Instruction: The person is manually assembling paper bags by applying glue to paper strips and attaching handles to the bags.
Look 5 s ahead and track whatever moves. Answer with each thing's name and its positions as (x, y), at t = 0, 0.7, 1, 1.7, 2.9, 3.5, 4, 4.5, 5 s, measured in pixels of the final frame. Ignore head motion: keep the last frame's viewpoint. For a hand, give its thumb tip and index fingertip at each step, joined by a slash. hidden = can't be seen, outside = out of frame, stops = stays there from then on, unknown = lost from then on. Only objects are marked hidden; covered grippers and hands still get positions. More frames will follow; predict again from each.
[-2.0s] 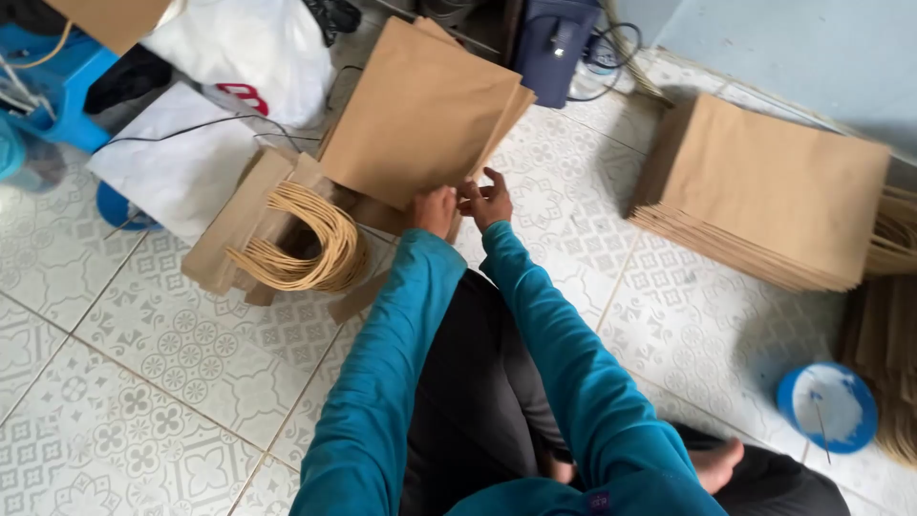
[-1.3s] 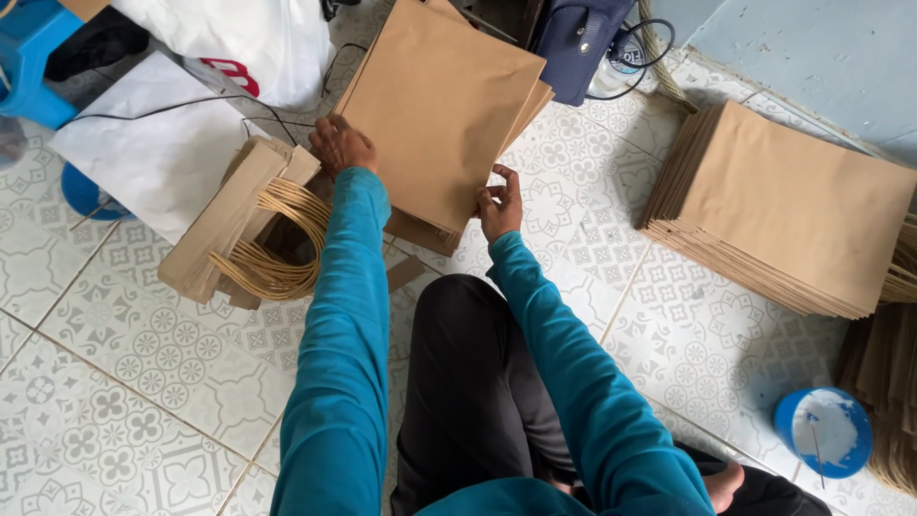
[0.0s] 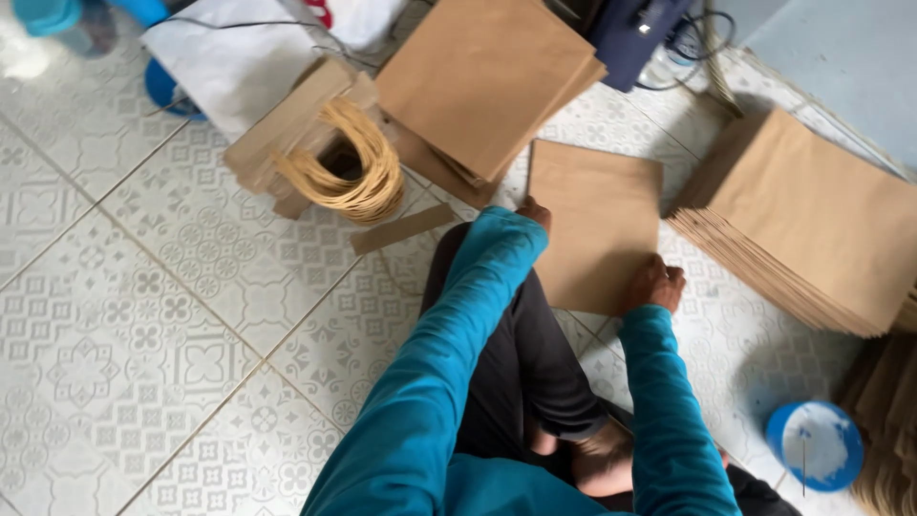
flat brown paper bag: (595, 226) (611, 209) stops
twisted paper handle with backing strip: (291, 125) (319, 115) (328, 114) (319, 95) (654, 280) (647, 298) (648, 307) (678, 311) (687, 314)
thin glue brush with blue tip: (804, 457) (804, 457) (804, 457) (804, 457) (804, 457) (804, 457) (840, 431) (842, 417) (818, 369)
left hand: (539, 222)/(534, 209) (274, 177)/(236, 136) (274, 164)/(247, 134) (256, 141)/(226, 110) (662, 294)/(647, 270) (665, 301)/(657, 303) (672, 309)/(669, 312) (696, 317)/(698, 315) (702, 321)/(709, 313)
right hand: (646, 278)/(652, 265) (358, 129)/(357, 101) (359, 116)/(355, 102) (355, 94)/(352, 86) (699, 318)/(704, 314) (788, 461)/(809, 469) (841, 431)/(840, 425) (824, 408)/(830, 397) (810, 389)/(813, 380)

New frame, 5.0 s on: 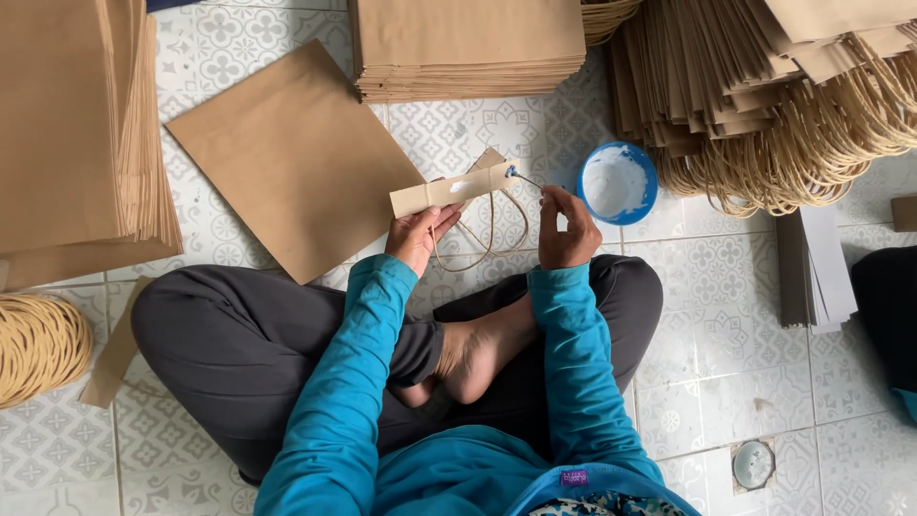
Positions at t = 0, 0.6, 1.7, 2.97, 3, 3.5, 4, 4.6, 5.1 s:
thin glue brush with blue tip: (534, 183) (473, 200) (524, 189) (519, 192) (514, 195) (494, 200) (509, 197) (537, 178) (450, 227)
right hand: (553, 196)/(546, 189) (503, 212)/(493, 206) (552, 202)/(544, 194) (542, 208)/(531, 203) (537, 211)/(523, 207) (524, 214)/(512, 212) (520, 217)/(505, 215) (563, 196)/(555, 190) (466, 239)/(453, 240)

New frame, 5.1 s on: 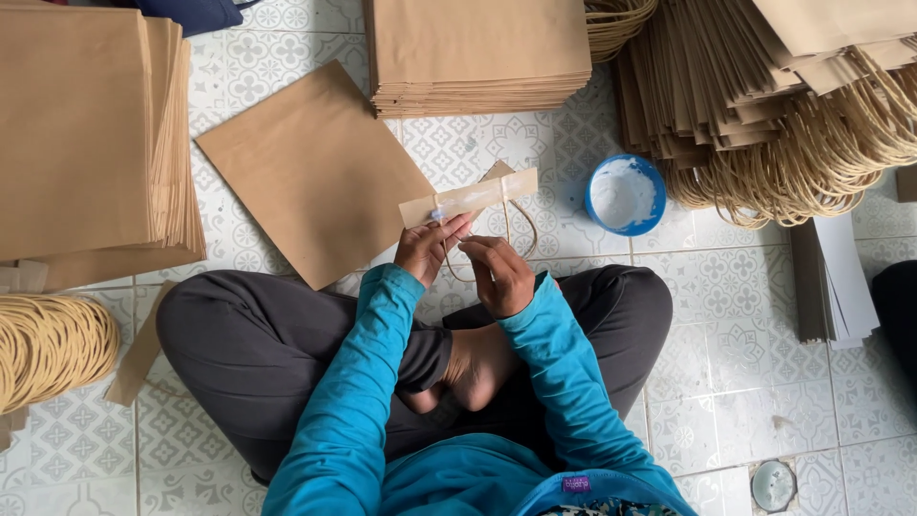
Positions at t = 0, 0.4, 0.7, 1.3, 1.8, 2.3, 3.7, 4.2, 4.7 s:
thin glue brush with blue tip: (456, 235) (510, 203) (436, 224) (456, 218) (471, 211) (444, 224) (647, 198) (441, 222) (453, 222)
right hand: (470, 247)/(457, 248) (536, 220)/(524, 213) (466, 240)/(459, 236) (488, 225)/(485, 220) (505, 218)/(504, 213) (477, 228)/(479, 226) (665, 208)/(661, 201) (467, 234)/(458, 228) (469, 234)/(457, 229)

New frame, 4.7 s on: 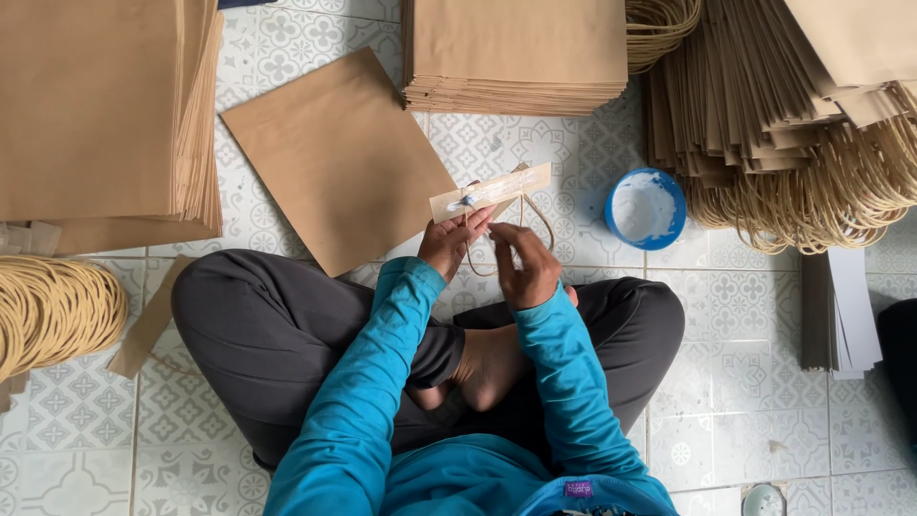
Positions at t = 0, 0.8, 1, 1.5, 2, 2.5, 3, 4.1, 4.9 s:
twisted paper handle with backing strip: (490, 193) (491, 193) (488, 193) (491, 195) (493, 196) (491, 196) (495, 192) (544, 209) (417, 243)
thin glue brush with blue tip: (483, 219) (514, 209) (504, 215) (461, 224) (496, 206) (639, 194) (643, 235) stops
left hand: (478, 232)/(481, 199) (477, 233)/(479, 199) (476, 235)/(476, 200) (478, 234)/(481, 191) (479, 233)/(483, 192) (476, 230)/(475, 197) (467, 225)/(466, 211) (374, 259)/(380, 199) (378, 232)/(378, 231)
right hand: (498, 233)/(487, 228) (539, 221)/(529, 216) (523, 229)/(512, 222) (488, 237)/(477, 235) (517, 226)/(504, 220) (661, 211)/(665, 193) (651, 208)/(654, 195) (492, 233)/(497, 217) (468, 236)/(460, 226)

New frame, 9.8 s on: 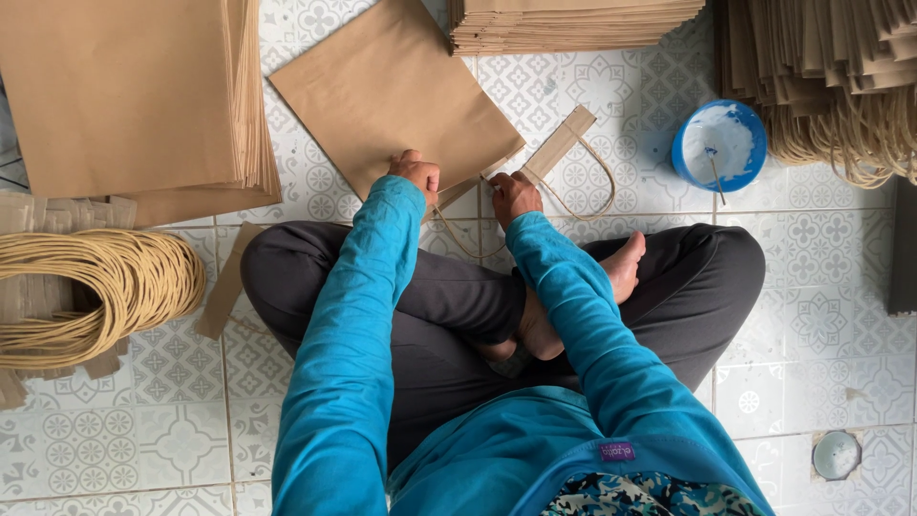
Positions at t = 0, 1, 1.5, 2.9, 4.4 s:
twisted paper handle with backing strip: (460, 189) (460, 191) (460, 193) hidden (470, 211)
left hand: (432, 194)/(430, 191) (432, 197)/(429, 193) (433, 197)/(429, 193) (427, 182)/(428, 161) (435, 212)/(429, 150)
right hand: (497, 190)/(491, 182) (499, 190)/(493, 182) (499, 191)/(493, 183) (452, 188)/(448, 168) (478, 144)/(504, 116)

